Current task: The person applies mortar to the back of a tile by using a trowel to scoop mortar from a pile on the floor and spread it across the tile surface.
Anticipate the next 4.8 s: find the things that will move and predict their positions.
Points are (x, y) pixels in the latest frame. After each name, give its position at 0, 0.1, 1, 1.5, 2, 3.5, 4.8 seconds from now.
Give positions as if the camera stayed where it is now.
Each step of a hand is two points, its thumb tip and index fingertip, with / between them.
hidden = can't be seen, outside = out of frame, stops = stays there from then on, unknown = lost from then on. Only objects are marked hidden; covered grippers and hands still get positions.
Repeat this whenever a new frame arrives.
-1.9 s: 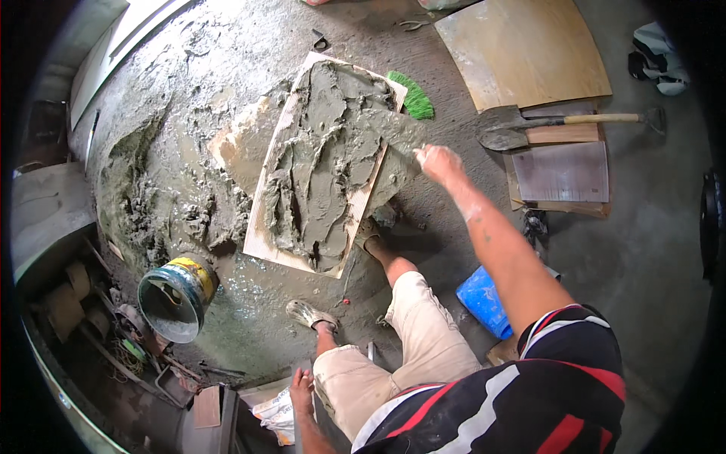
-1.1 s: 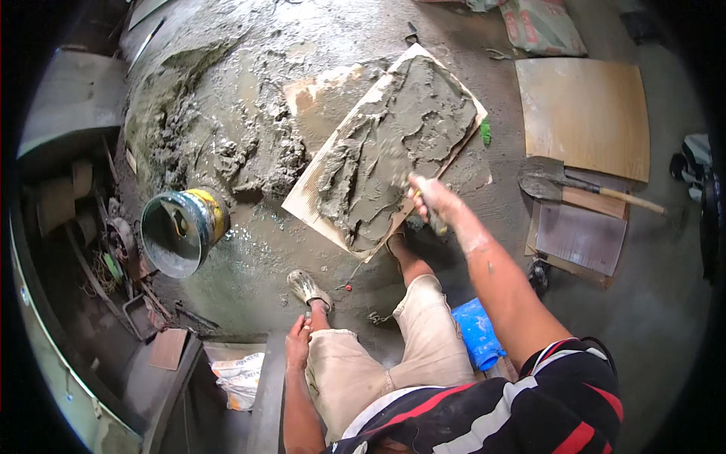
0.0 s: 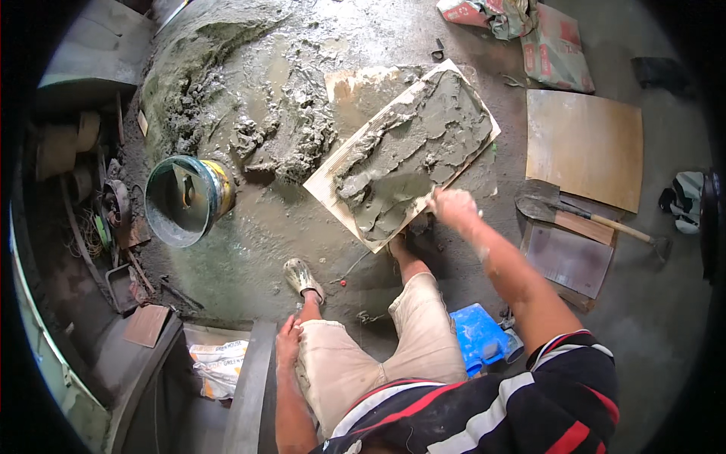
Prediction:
metal pointed trowel: (411, 191) (427, 167) (445, 124) (452, 126) (468, 105) (444, 120) (461, 171)
left hand: (298, 325)/(293, 315) (299, 325)/(294, 316) (308, 330)/(301, 321) (318, 315)/(311, 306) (320, 312)/(312, 303) (324, 312)/(317, 304) (315, 321)/(308, 311)
right hand: (430, 203)/(443, 199) (439, 188)/(452, 186) (462, 143)/(474, 141) (469, 141)/(479, 142) (481, 121)/(489, 125) (455, 139)/(458, 147) (466, 187)/(464, 200)

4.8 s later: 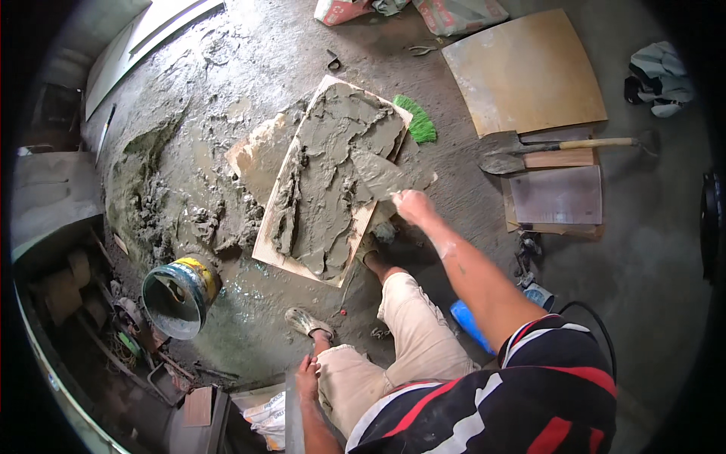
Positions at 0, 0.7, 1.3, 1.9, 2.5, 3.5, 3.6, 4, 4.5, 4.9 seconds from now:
metal pointed trowel: (381, 179) (316, 231) (320, 256) (355, 220) (386, 193) (386, 215) (397, 207) (387, 197) (333, 209) (325, 193)
left hand: (312, 363)/(307, 356) (306, 371)/(301, 363) (299, 379)/(294, 371) (307, 383)/(302, 375) (304, 372)/(299, 363) (305, 375)/(300, 366) (308, 376)/(302, 367) (262, 371)/(259, 365) (185, 311)/(188, 309) (184, 292)/(189, 300)
right hand: (392, 192)/(398, 204) (329, 238)/(337, 254) (335, 264)/(352, 264) (378, 233)/(390, 230) (399, 215)/(406, 220) (416, 236)/(418, 229) (418, 234)/(420, 229) (405, 228)/(411, 226) (338, 244)/(341, 249) (329, 229)/(333, 234)

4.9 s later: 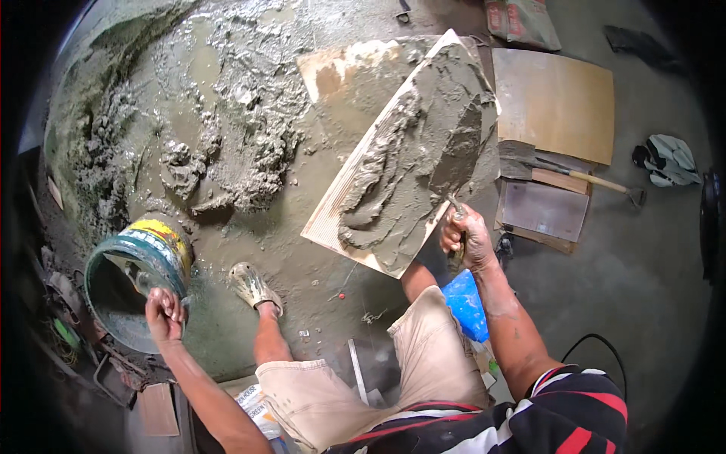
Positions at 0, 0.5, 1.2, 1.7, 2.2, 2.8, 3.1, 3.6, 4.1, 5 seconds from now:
metal pointed trowel: (456, 168) (463, 194) (472, 150) (467, 168) (232, 161) (228, 196) (218, 204) (210, 223) (258, 263) (561, 178)
left hand: (154, 291)/(163, 304) (416, 221)/(403, 201) (299, 381)/(271, 379) (267, 385)/(249, 381) (285, 321)/(266, 309) (287, 318)/(279, 305) (291, 318)/(292, 314) (306, 319)/(302, 311) (250, 388)/(248, 376) (366, 418)/(355, 410)
right hand: (456, 215)/(455, 222) (474, 229)/(475, 239) (486, 172)/(488, 176) (475, 198)/(468, 209) (233, 190)/(244, 198) (228, 212)/(239, 218) (219, 224)/(226, 233) (229, 247)/(236, 241) (322, 306)/(323, 292) (557, 204)/(552, 212)

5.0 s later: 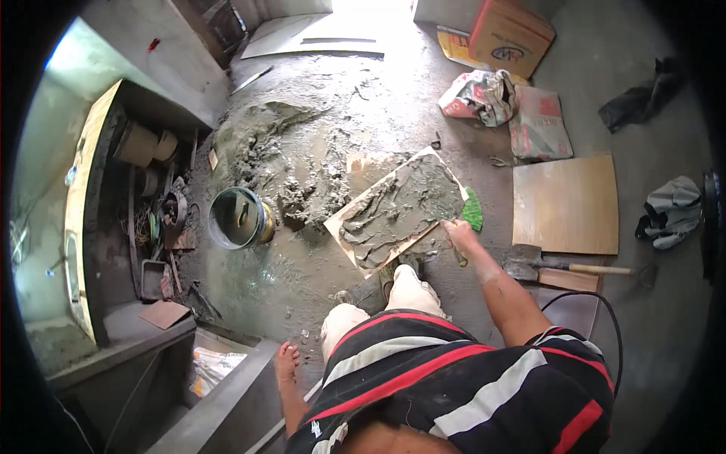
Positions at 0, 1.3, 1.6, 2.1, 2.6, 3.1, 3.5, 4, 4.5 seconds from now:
metal pointed trowel: (439, 204) (354, 234) (354, 233) (377, 230) (364, 234) (418, 196) (434, 201) (383, 245) (417, 239)
left hand: (288, 348)/(287, 343) (337, 363)/(323, 367) (335, 300)/(328, 301) (349, 256)/(353, 257) (350, 261)/(351, 264) (346, 267)/(349, 269) (342, 314)/(345, 315) (336, 298)/(340, 301) (348, 269)/(351, 272)
right hand: (439, 221)/(443, 231) (366, 240)/(370, 249) (367, 240)/(373, 249) (390, 238)/(399, 236) (379, 244)/(388, 244) (427, 211)/(435, 213) (444, 213)/(448, 218) (399, 256)/(398, 265) (433, 250)/(440, 248)

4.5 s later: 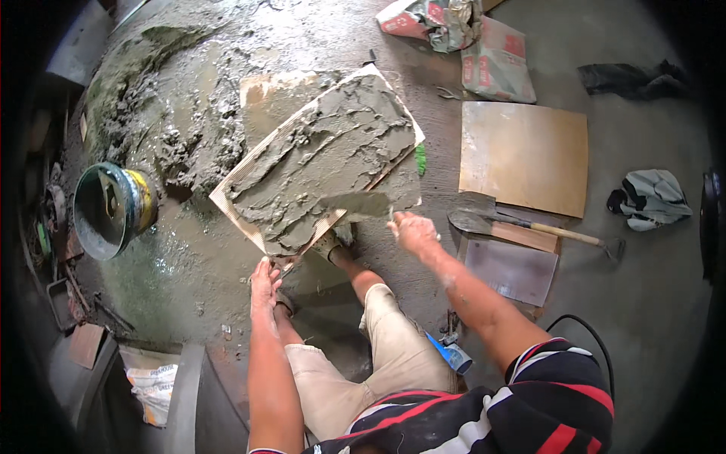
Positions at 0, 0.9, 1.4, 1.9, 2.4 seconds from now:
metal pointed trowel: (365, 205) (380, 179) (425, 172) (437, 161) (393, 182)
right hand: (391, 223)/(399, 218) (399, 195)/(397, 210) (427, 195)/(435, 199) (432, 188)/(441, 191) (398, 211)/(406, 212)

